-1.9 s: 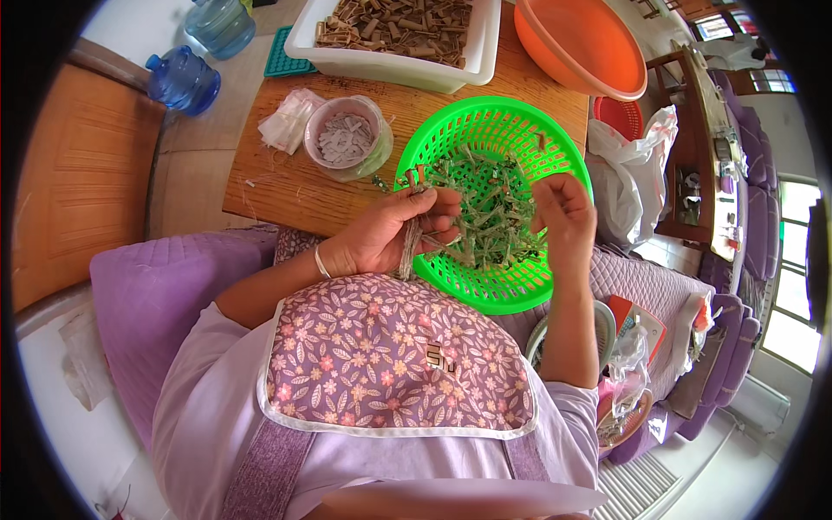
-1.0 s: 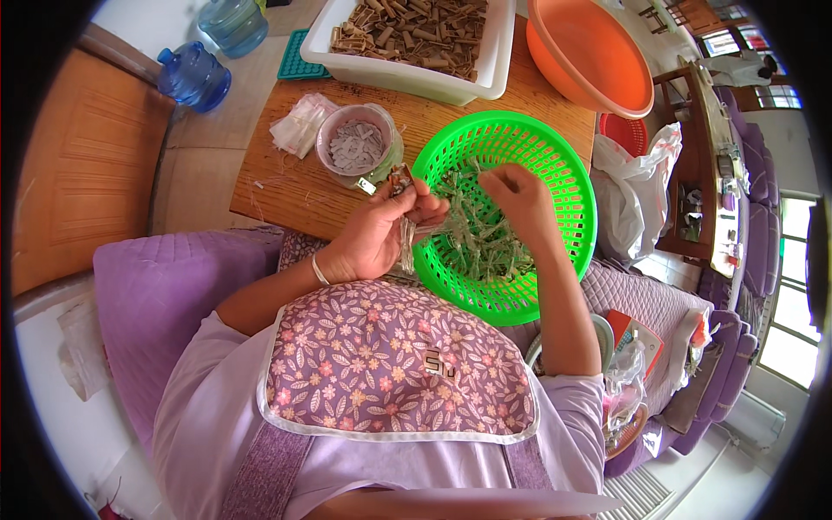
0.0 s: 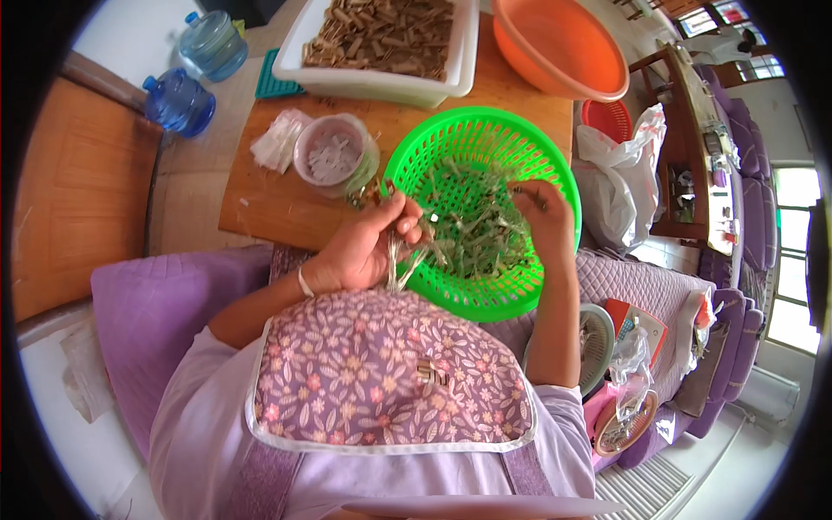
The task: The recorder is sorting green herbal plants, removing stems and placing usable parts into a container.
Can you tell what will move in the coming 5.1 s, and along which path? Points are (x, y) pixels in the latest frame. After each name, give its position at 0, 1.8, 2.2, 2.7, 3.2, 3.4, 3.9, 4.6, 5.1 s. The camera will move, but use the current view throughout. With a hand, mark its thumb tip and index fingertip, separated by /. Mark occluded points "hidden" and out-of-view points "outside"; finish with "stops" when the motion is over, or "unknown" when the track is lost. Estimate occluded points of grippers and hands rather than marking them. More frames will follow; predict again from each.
bunch of silvery herb sprigs: (393, 229) (359, 190) (348, 192) (408, 213) (382, 192) (360, 183) (369, 192) stops
left hand: (395, 195)/(413, 213) (365, 157)/(383, 159) (347, 160)/(375, 165) (428, 189)/(452, 204) (397, 175)/(411, 176) (360, 160)/(378, 159) (374, 165)/(391, 169) (364, 164)/(382, 167) (369, 168)/(384, 173)
right hand: (521, 202)/(518, 192) (455, 221)/(455, 207) (450, 205)/(454, 200) (503, 177)/(503, 177) (456, 169)/(454, 163) (446, 185)/(453, 175) (498, 199)/(501, 194) (448, 221)/(447, 198) (456, 204)/(461, 192)

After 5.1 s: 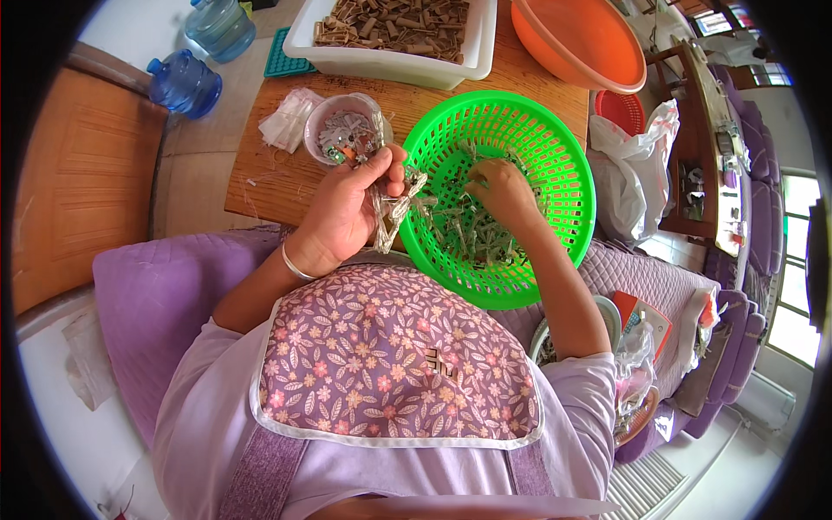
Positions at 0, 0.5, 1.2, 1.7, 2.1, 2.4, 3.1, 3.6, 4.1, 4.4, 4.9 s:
bunch of silvery herb sprigs: (381, 174) (375, 169) (380, 174) (407, 184) (422, 192) (436, 199) (451, 190) (452, 192) (449, 192) (445, 191) (454, 193)
silvery herb sprig: hidden hidden hidden hidden (543, 196) (540, 198) (491, 206) (508, 200) (505, 207) (495, 208) (491, 203)
left hand: (384, 151)/(400, 156) (375, 147)/(393, 152) (380, 149)/(397, 153) (417, 159)/(429, 168) (438, 168)/(449, 177) (461, 179)/(475, 187) (476, 181)/(478, 179) (483, 186)/(481, 185) (479, 187)/(477, 192) (468, 171)/(475, 182) (486, 201)/(481, 198)
right hand: (469, 190)/(475, 178) (469, 196)/(464, 192) (507, 213)/(503, 199) (542, 223)/(549, 198) (553, 211)/(555, 189) (548, 219)/(551, 196) (490, 222)/(501, 192) (516, 200)/(514, 194) (514, 207)/(521, 198) (502, 209)/(511, 198) (494, 202)/(504, 195)

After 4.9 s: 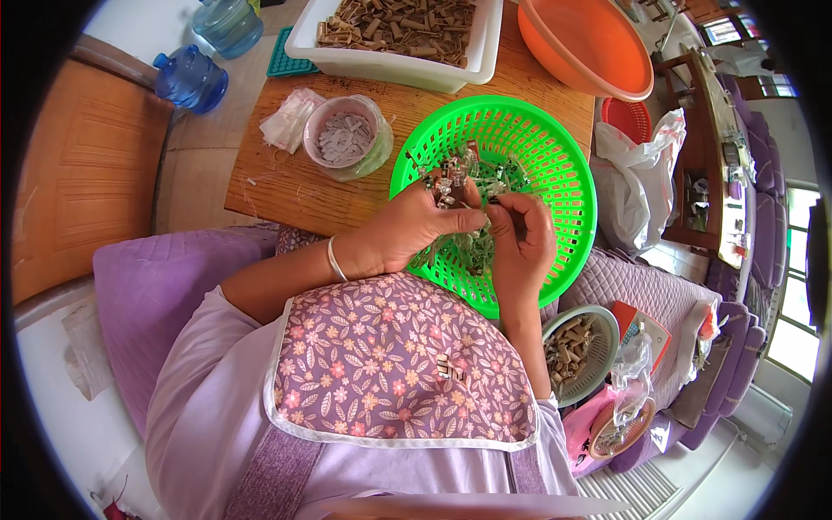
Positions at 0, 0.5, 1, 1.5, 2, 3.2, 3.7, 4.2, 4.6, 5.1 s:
bunch of silvery herb sprigs: (450, 200) (445, 200) (451, 202) (439, 187) (427, 192) (413, 181) (373, 165) (379, 170) (421, 201) (406, 179)
silvery herb sprig: (487, 211) (487, 209) (499, 201) (520, 208) (439, 154) hidden hidden hidden hidden hidden
left hand: (481, 209)/(477, 205) (476, 208)/(471, 208) (472, 203)/(475, 199) (465, 196)/(466, 186) (454, 194)/(457, 175) (437, 172)/(450, 173) (384, 143)/(398, 148) (391, 151)/(403, 158) (433, 174)/(450, 188) (414, 161)/(429, 168)
right hand: (491, 209)/(502, 203) (494, 220)/(497, 214) (507, 215)/(511, 210) (531, 219)/(538, 206) (454, 171)/(450, 162) (531, 174)/(530, 171) (473, 175)/(469, 162) (468, 192)/(470, 186) (501, 199)/(500, 189) (480, 210)/(474, 194)

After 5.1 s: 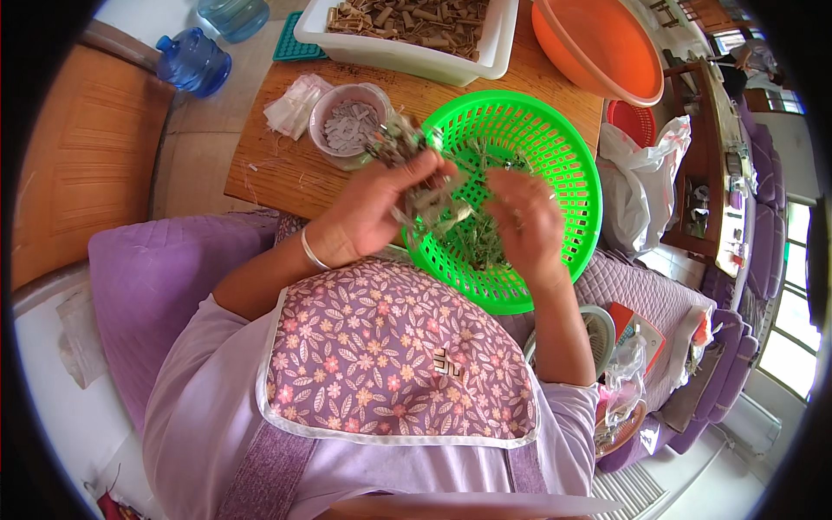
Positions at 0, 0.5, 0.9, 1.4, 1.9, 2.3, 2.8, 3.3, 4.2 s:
bunch of silvery herb sprigs: (416, 172) (384, 165) (411, 174) (417, 184) (414, 179) (417, 175) (442, 202) (418, 180) (430, 201)
left hand: (426, 154)/(440, 162) (396, 144)/(403, 140) (426, 153)/(442, 159) (438, 165)/(453, 165) (430, 168)/(441, 145) (428, 158)/(446, 155) (460, 183)/(479, 190) (429, 158)/(448, 168) (444, 178)/(444, 190)
right hand: (488, 207)/(484, 190) (468, 191)/(460, 187) (520, 161)/(522, 160) (454, 209)/(451, 198) (511, 153)/(509, 149) (574, 196)/(574, 187) (505, 234)/(508, 224) (514, 200)/(516, 184) (543, 223)/(546, 218)

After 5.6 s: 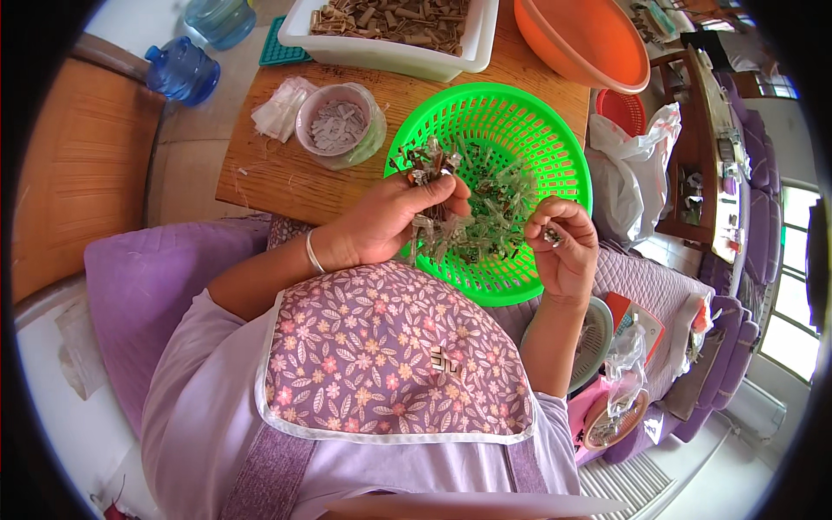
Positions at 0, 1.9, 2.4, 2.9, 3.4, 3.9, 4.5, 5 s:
bunch of silvery herb sprigs: (433, 195) (417, 179) (417, 180) (437, 174) (417, 166) (401, 158) (409, 170) (426, 181)
left hand: (447, 176)/(461, 191) (421, 163)/(436, 165) (433, 166)/(442, 172) (454, 176)/(468, 167) (435, 159)/(447, 165) (412, 145)/(424, 152) (421, 152)/(431, 164) (444, 173)/(457, 169)
right hand: (556, 227)/(550, 212) (528, 182)/(522, 181) (543, 183)/(551, 167) (471, 184)/(485, 162) (556, 208)/(559, 192) (499, 197)/(499, 176) (519, 191)/(521, 175) (478, 194)/(486, 187)

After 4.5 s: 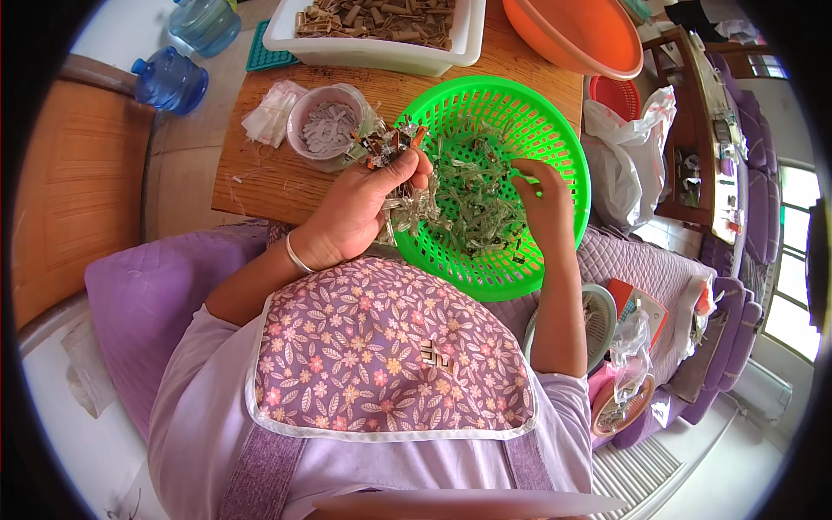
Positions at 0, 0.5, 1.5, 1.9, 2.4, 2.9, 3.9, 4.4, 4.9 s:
bunch of silvery herb sprigs: (400, 172) (419, 181) (396, 172) (418, 186) (416, 180) (406, 164) (440, 192) (431, 187) (389, 163)
left hand: (411, 153)/(422, 163) (436, 172)/(450, 167) (407, 157)/(421, 162) (429, 176)/(437, 175) (432, 163)/(442, 170) (425, 146)/(434, 159) (455, 175)/(470, 189) (447, 174)/(463, 187) (393, 148)/(414, 155)
right hand: (514, 183)/(515, 167) (473, 191)/(480, 183) (518, 157)/(523, 151) (546, 183)/(552, 175) (555, 175)/(554, 172) (540, 175)/(547, 164) (500, 205)/(507, 187) (474, 231)/(470, 212) (514, 240)/(520, 224)

